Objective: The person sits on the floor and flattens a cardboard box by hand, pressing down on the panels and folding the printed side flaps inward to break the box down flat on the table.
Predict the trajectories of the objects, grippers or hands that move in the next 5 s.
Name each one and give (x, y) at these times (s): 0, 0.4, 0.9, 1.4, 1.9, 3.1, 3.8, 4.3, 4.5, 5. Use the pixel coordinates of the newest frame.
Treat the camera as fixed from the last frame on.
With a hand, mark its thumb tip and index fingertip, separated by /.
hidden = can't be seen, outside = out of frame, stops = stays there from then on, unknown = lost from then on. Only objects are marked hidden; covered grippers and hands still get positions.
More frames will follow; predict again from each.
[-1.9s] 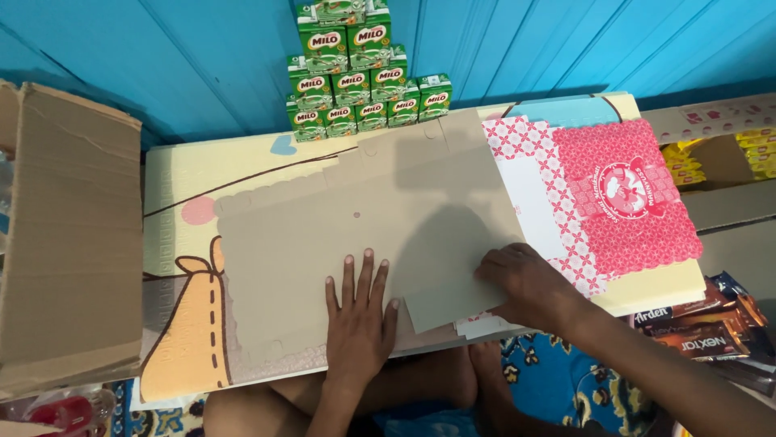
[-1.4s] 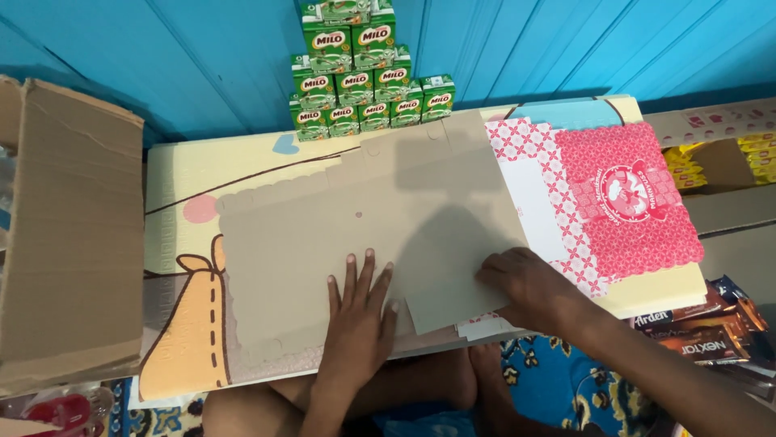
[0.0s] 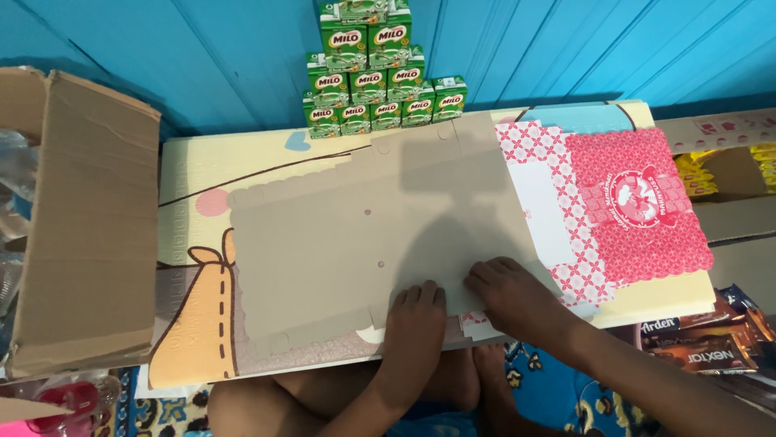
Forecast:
flat cardboard box blank with pink printed underside: (390, 234) (388, 237) (387, 235) (388, 235) (387, 236) (453, 294) (430, 298) (430, 288) (427, 282) (428, 277)
left hand: (432, 313)/(435, 303) (434, 310)/(434, 305) (430, 313)/(433, 307) (420, 320)/(429, 306) (421, 318)/(428, 300) (497, 399)/(487, 355) (453, 342)/(446, 297) (453, 283)/(442, 233) (470, 241)/(468, 198) (474, 230)/(465, 183)
right hand: (489, 303)/(471, 282) (478, 305)/(459, 288) (468, 314)/(450, 292) (466, 311)/(444, 290) (453, 313)/(435, 294) (548, 337)/(528, 320) (508, 255)/(490, 245) (528, 236)/(529, 202) (524, 226)/(520, 194) (495, 242)/(494, 192)

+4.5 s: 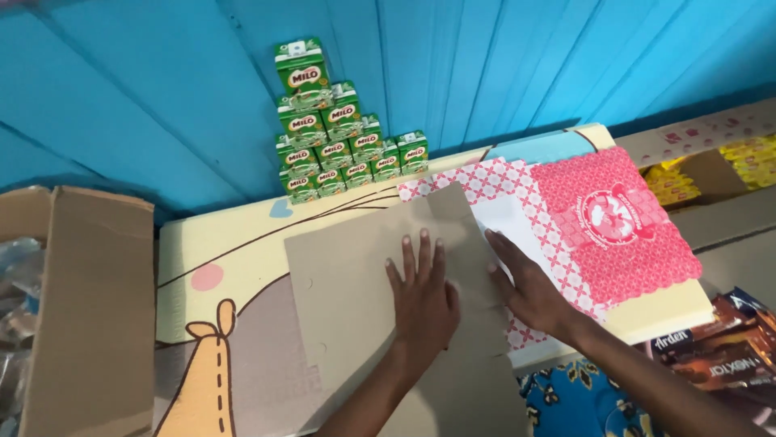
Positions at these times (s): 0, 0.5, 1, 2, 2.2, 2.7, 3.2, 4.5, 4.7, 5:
left hand: (447, 288)/(439, 247) (452, 276)/(436, 232) (453, 275)/(436, 232) (456, 283)/(438, 239) (452, 289)/(443, 248) (455, 289)/(445, 250) (457, 294)/(441, 254) (466, 301)/(448, 258) (466, 304)/(451, 261) (472, 305)/(445, 260)
right hand: (495, 268)/(489, 237) (470, 287)/(460, 239) (473, 288)/(463, 242) (460, 287)/(457, 238) (476, 283)/(481, 232) (466, 286)/(470, 244) (473, 289)/(474, 246) (477, 297)/(473, 261) (469, 305)/(456, 260) (474, 298)/(468, 253)

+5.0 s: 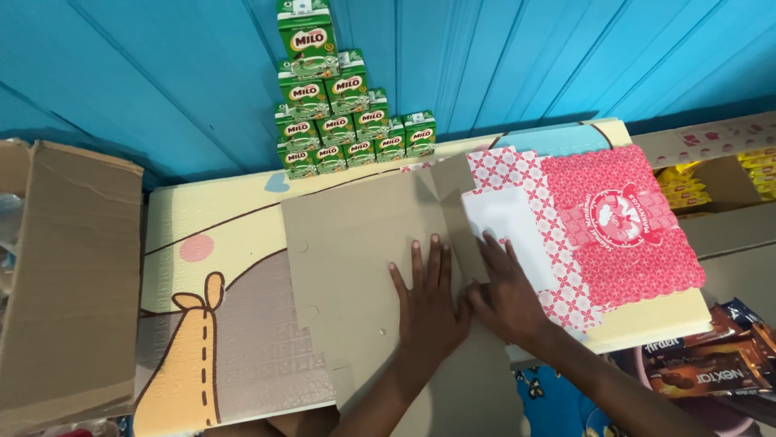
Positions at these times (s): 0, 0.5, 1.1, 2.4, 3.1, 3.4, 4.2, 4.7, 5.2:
flat cardboard box blank with pink printed underside: (406, 311) (408, 311) (407, 310) (410, 309) (391, 323) (396, 306) (400, 264) (411, 266) (410, 264)
left hand: (468, 296)/(444, 248) (468, 293)/(449, 249) (480, 311)/(458, 265) (492, 329)/(468, 278) (431, 410)/(453, 347) (421, 378)/(445, 337) (450, 299)/(452, 267) (458, 287)/(449, 278) (462, 284)/(444, 285)
right hand: (470, 290)/(468, 243) (463, 288)/(459, 248) (462, 295)/(457, 247) (460, 292)/(460, 241) (523, 315)/(504, 298) (533, 327)/(518, 314) (509, 270)/(498, 242) (493, 326)/(482, 307) (470, 339)/(457, 314)

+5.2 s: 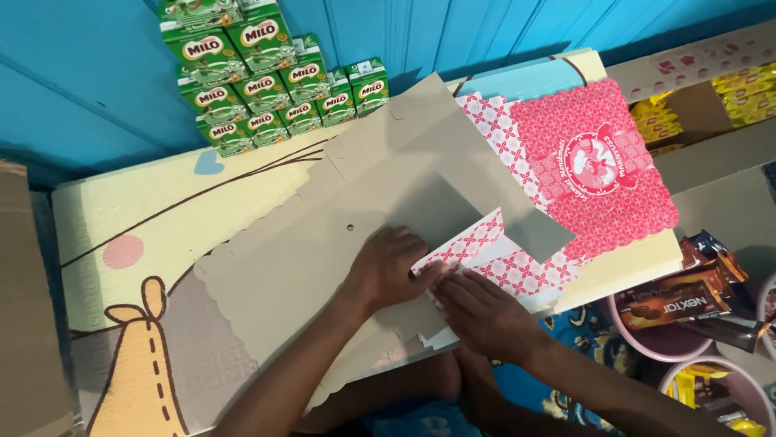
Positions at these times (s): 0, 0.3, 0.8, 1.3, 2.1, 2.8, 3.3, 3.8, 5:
right hand: (450, 315)/(436, 291) (456, 310)/(442, 283) (464, 292)/(457, 280) (476, 288)/(467, 276) (495, 275)/(487, 264) (502, 265)/(499, 252) (485, 274)/(484, 260) (472, 292)/(472, 266) (445, 317)/(442, 305)

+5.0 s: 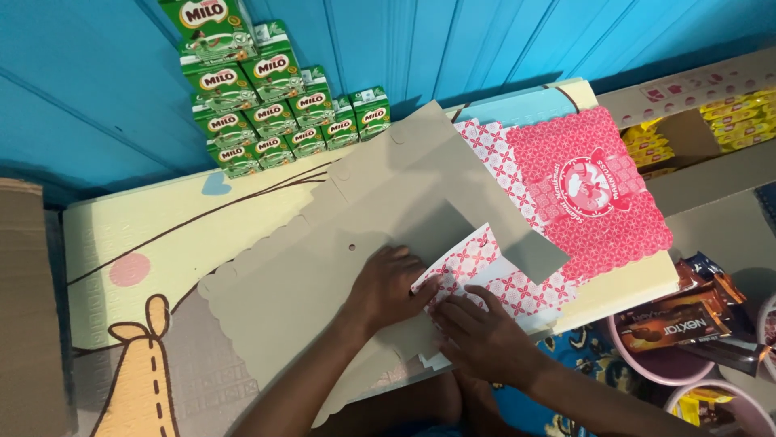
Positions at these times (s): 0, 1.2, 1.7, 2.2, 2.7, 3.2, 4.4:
right hand: (443, 340)/(439, 327) (468, 318)/(460, 296) (481, 311)/(478, 300) (489, 296)/(487, 289) (489, 295)/(487, 288) (475, 312)/(468, 296) (447, 330)/(440, 319)

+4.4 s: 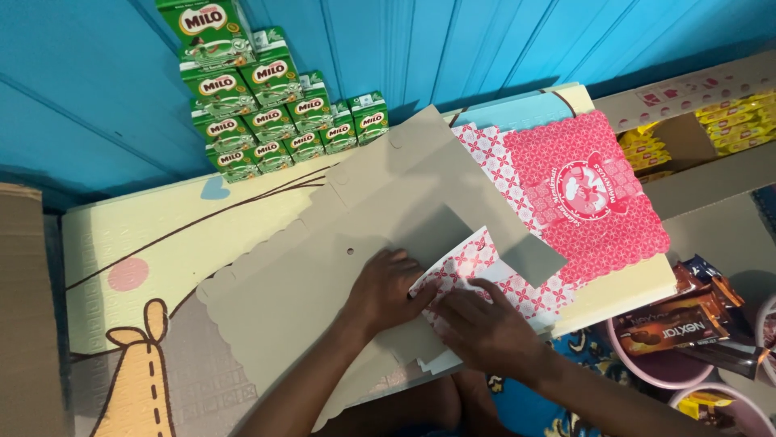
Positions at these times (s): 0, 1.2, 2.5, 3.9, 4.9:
left hand: (432, 283)/(416, 287) (436, 282)/(411, 291) (437, 332)/(432, 294) (448, 348)/(432, 294) (444, 349)/(428, 297)
right hand: (448, 333)/(440, 321) (476, 294)/(473, 281) (515, 275)/(514, 250) (508, 306)/(493, 315) (463, 342)/(459, 353)

